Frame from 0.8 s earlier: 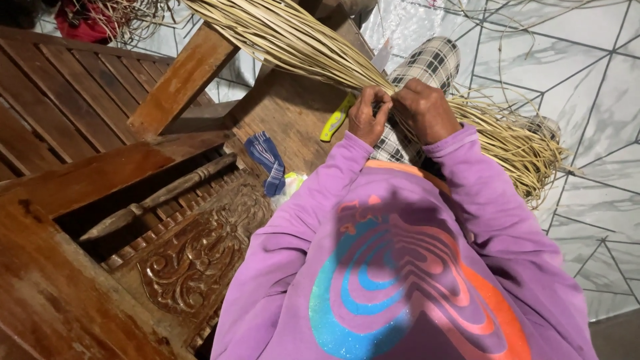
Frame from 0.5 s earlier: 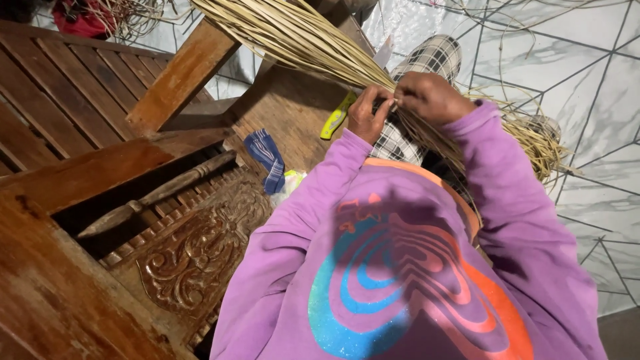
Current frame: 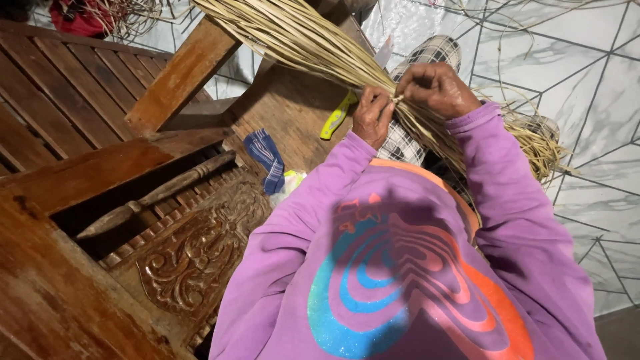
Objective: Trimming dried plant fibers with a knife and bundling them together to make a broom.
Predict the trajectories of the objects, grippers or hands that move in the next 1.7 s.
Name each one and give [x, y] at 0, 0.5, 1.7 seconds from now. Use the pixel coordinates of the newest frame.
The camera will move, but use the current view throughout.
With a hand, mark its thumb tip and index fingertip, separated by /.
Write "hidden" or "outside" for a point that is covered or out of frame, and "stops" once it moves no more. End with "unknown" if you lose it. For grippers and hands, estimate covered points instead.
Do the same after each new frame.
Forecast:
bundle of dried plant fibers: [392, 96] [401, 96] [472, 166]
left hand: [390, 104]/[390, 106] [324, 84]/[323, 80] [274, 43]/[264, 41]
right hand: [407, 94]/[404, 94] [391, 115]/[399, 66] [505, 178]/[503, 168]

